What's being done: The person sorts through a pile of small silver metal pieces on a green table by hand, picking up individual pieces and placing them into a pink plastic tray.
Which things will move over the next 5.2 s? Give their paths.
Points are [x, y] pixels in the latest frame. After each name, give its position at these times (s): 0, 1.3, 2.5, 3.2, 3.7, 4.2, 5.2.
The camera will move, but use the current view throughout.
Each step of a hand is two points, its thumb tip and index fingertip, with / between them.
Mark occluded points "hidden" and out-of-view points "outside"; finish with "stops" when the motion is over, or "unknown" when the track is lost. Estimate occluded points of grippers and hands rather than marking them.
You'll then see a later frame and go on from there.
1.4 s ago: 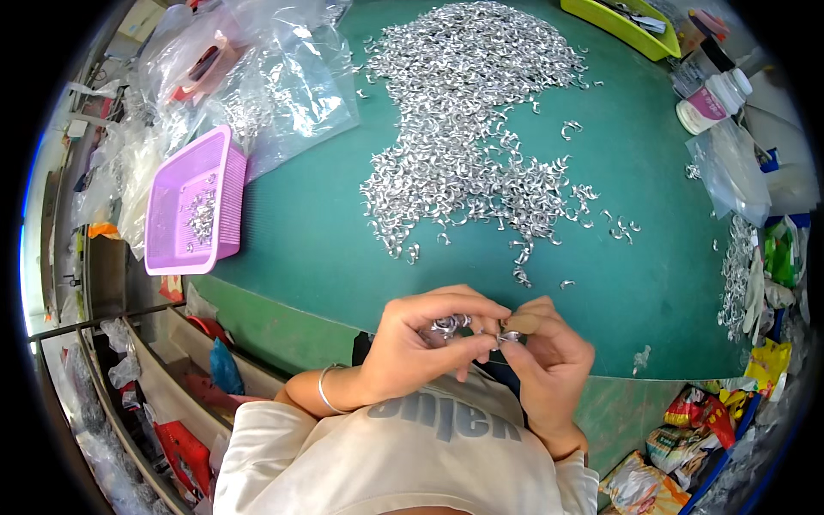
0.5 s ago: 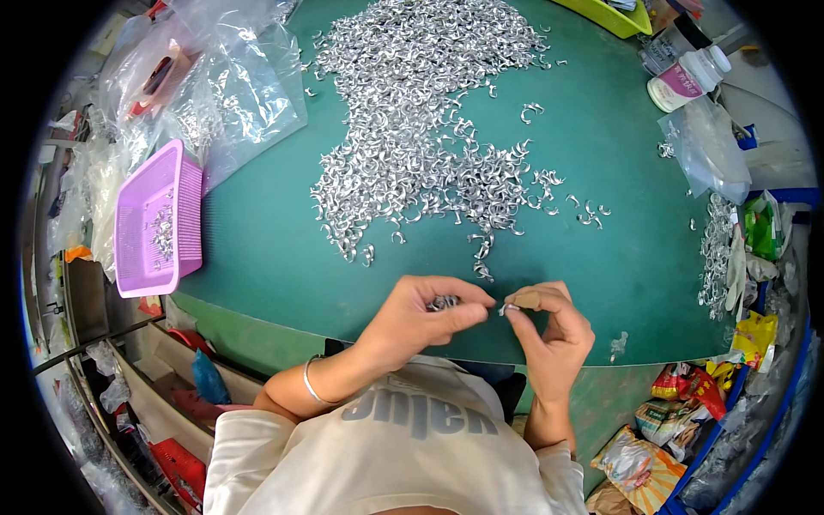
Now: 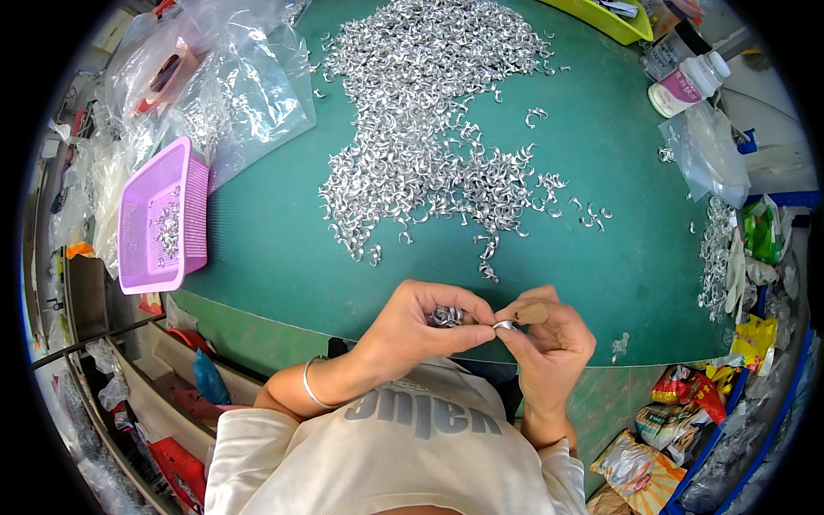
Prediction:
handful of silver metal pieces: [445, 317] [429, 310] [422, 298] [434, 312] [422, 320] [419, 328] [145, 255]
curved silver metal piece: [503, 324] [484, 312] [422, 283] hidden hidden hidden hidden
curved silver metal piece: hidden hidden [495, 272] [485, 329] [488, 325] [484, 329] hidden
left hand: [488, 330]/[491, 324] [476, 319]/[480, 303] [436, 280]/[455, 277] [482, 325]/[489, 309] [476, 332]/[474, 317] [477, 339]/[472, 323] [160, 226]/[154, 223]
right hand: [497, 329]/[512, 313] [486, 319]/[494, 305] [504, 285]/[512, 272] [495, 322]/[479, 311] [482, 334]/[472, 318] [480, 336]/[463, 322] [493, 283]/[503, 265]

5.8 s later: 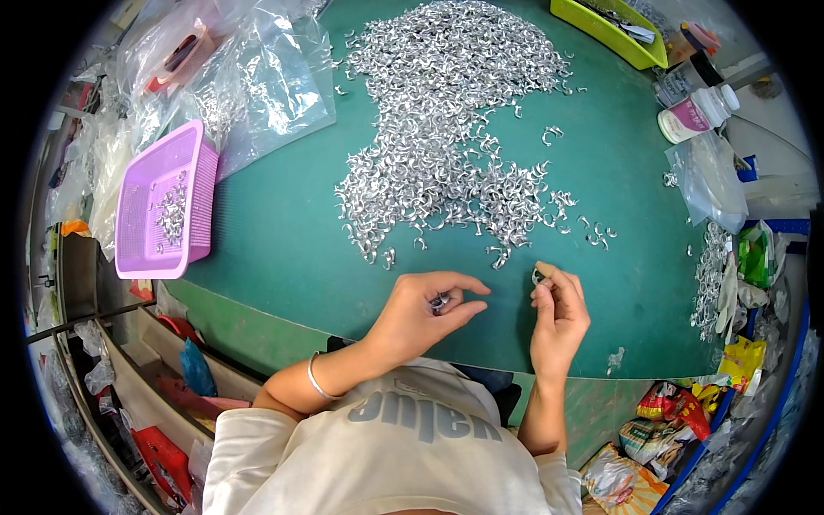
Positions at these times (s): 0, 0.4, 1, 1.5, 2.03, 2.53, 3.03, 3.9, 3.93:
handful of silver metal pieces: [440, 303] [451, 299] [444, 311] [449, 308] [457, 308] [453, 321] [446, 339] [459, 303] [460, 297]
curved silver metal piece: [536, 276] [496, 312] [498, 318] [454, 302] hidden hidden hidden hidden hidden
curved silver metal piece: [534, 279] [536, 277] [536, 277] [536, 277] [502, 314] [502, 318] [499, 334] [495, 317] [487, 308]
left hand: [478, 308]/[482, 294] [487, 303]/[489, 309] [481, 314]/[493, 309] [456, 311]/[466, 314] [491, 303]/[501, 310] [494, 327]/[495, 315] [494, 344]/[500, 327] [490, 314]/[500, 313] [486, 306]/[497, 309]
right hand: [534, 286]/[538, 269] [498, 318]/[510, 297] [492, 329]/[509, 310] [562, 291]/[566, 274] [509, 317]/[518, 293] [503, 327]/[512, 311] [501, 333]/[512, 320] [516, 321]/[531, 303] [524, 311]/[540, 289]

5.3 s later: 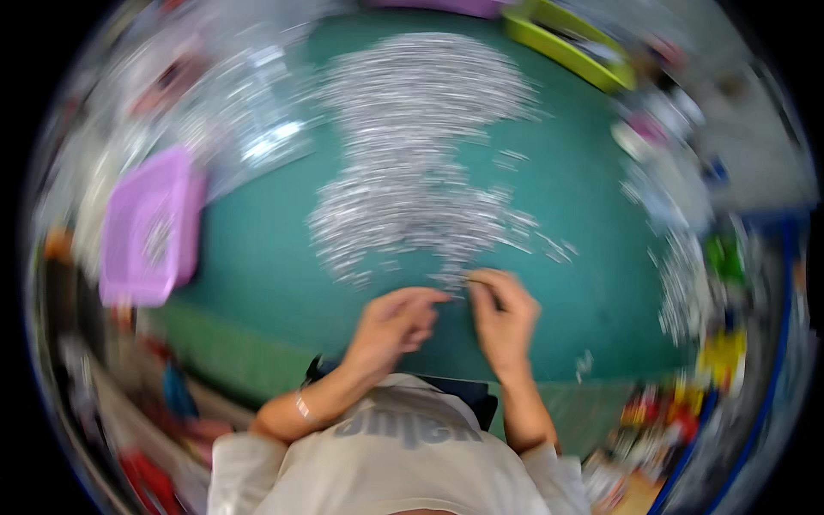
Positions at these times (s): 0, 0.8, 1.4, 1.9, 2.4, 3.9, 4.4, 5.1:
handful of silver metal pieces: hidden [425, 329] [442, 353] [440, 354] [420, 349] [434, 363] [405, 354] [417, 357]
curved silver metal piece: hidden [471, 341] [487, 359] [483, 360] hidden hidden hidden hidden
curved silver metal piece: hidden hidden hidden hidden [484, 286] [479, 352] hidden hidden
curved silver metal piece: hidden hidden hidden hidden hidden [465, 316] [469, 316] [476, 356]
left hand: [429, 299]/[446, 303] [455, 332]/[459, 321] [475, 361]/[485, 352] [473, 360]/[483, 351] [440, 326]/[448, 338] [463, 338]/[465, 358] [424, 338]/[433, 342] [458, 363]/[465, 352]
right hand: [480, 289]/[477, 282] [470, 356]/[483, 337] [479, 364]/[495, 352] [476, 371]/[491, 356] [491, 298]/[499, 281] [478, 353]/[486, 345] [473, 327]/[478, 316] [466, 362]/[484, 348]

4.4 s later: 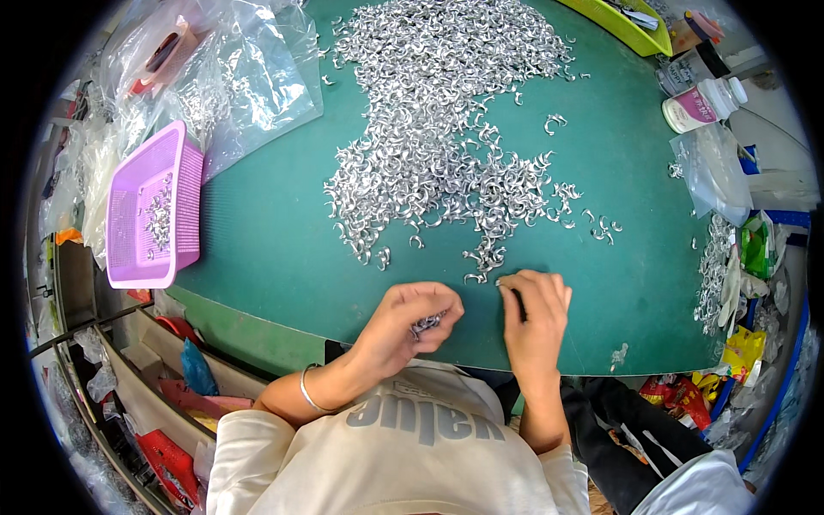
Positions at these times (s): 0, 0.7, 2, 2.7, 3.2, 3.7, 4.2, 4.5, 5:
handful of silver metal pieces: [426, 323] [439, 328] [442, 344] [420, 307] [428, 322] [425, 329] [424, 344] [343, 295] [197, 258]
curved silver metal piece: [498, 282] [507, 330] [465, 339] hidden hidden hidden hidden hidden hidden
curved silver metal piece: hidden hidden hidden [478, 286] [488, 321] [493, 336] [502, 337] [416, 271] hidden
left hand: [448, 306]/[458, 311] [486, 337]/[495, 325] [461, 322]/[459, 337] [460, 307]/[463, 288] [477, 330]/[484, 314] [471, 343]/[481, 328] [473, 351]/[484, 338] [383, 288]/[382, 281] [218, 222]/[217, 212]
right hand: [501, 294]/[508, 282] [494, 335]/[516, 320] [479, 331]/[492, 317] [488, 290]/[489, 281] [483, 328]/[504, 298] [476, 340]/[511, 320] [483, 340]/[514, 319] [503, 316]/[522, 301] [508, 273]/[514, 256]

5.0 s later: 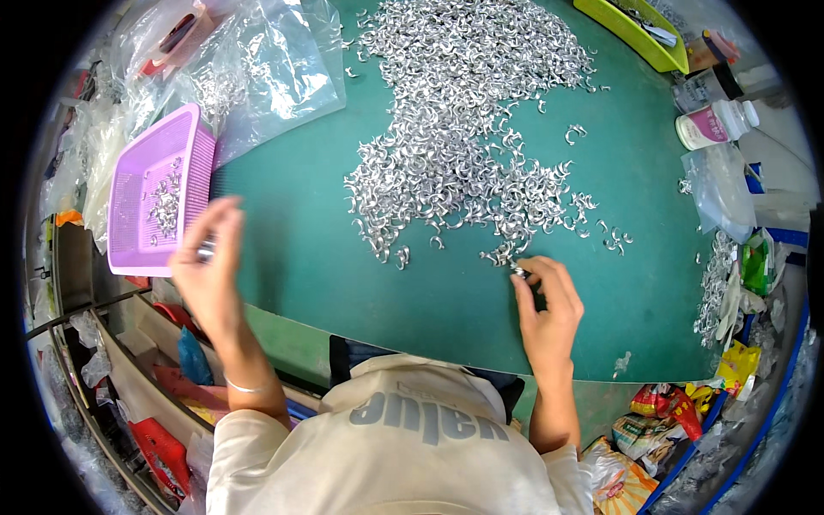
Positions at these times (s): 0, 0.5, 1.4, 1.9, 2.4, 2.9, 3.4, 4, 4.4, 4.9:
handful of silver metal pieces: [206, 248] [445, 306] [448, 315] [450, 321] [448, 322] [447, 322] [460, 311] [459, 313] [454, 333] [459, 316]
curved silver metal piece: [518, 270] [538, 276] [508, 312] [511, 326] [513, 331] [493, 305] [500, 318] [506, 316] [513, 319] hidden
curved silver metal piece: hidden hidden [541, 276] [541, 276] [541, 276] [541, 276] [539, 279] [540, 284] [550, 283] [553, 300]
left hand: [230, 211]/[229, 201] [482, 306]/[488, 298] [494, 319]/[499, 303] [496, 333]/[500, 321] unknown
right hand: [522, 279]/[529, 262] [549, 283]/[558, 270] [517, 317]/[529, 297] [517, 326]/[532, 310] [519, 331]/[535, 317] [554, 303]/[565, 283] [541, 287]/[550, 275] [549, 288]/[552, 278] [557, 290]/[562, 281] [555, 305]/[550, 287]

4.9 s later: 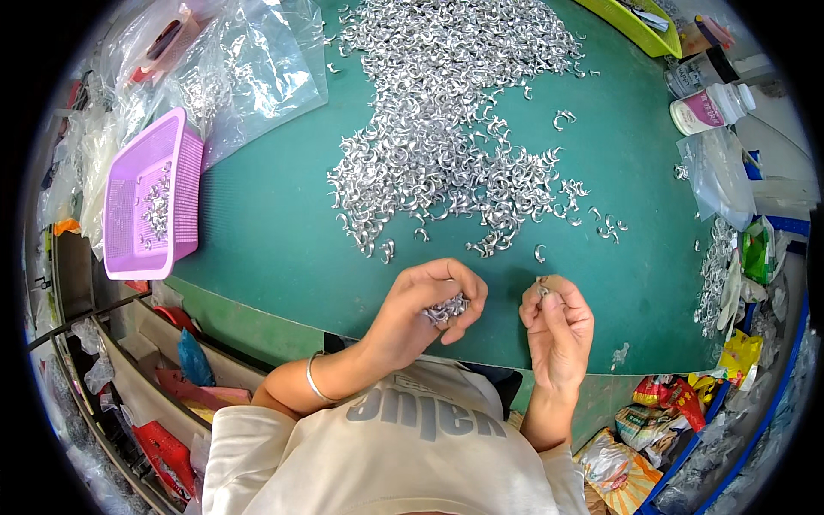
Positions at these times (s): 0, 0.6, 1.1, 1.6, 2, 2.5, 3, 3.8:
handful of silver metal pieces: [445, 309] [452, 315] [452, 312] [462, 314] [455, 316] [450, 321] stops
curved silver metal piece: [543, 291] [516, 318] [517, 326] [517, 329] [517, 330] [510, 329] stops
left hand: [463, 288]/[476, 296] [499, 321]/[505, 309] [497, 323]/[500, 319] [497, 320]/[508, 326] [494, 330]/[500, 325] [493, 333]/[502, 327] [490, 329]/[500, 322] [487, 322]/[499, 314]
right hand: [547, 296]/[541, 278] [525, 320]/[514, 311] [507, 332]/[518, 312] [503, 334]/[518, 318] [503, 335]/[518, 316] [502, 342]/[517, 325] [506, 337]/[518, 325] [497, 337]/[511, 320]

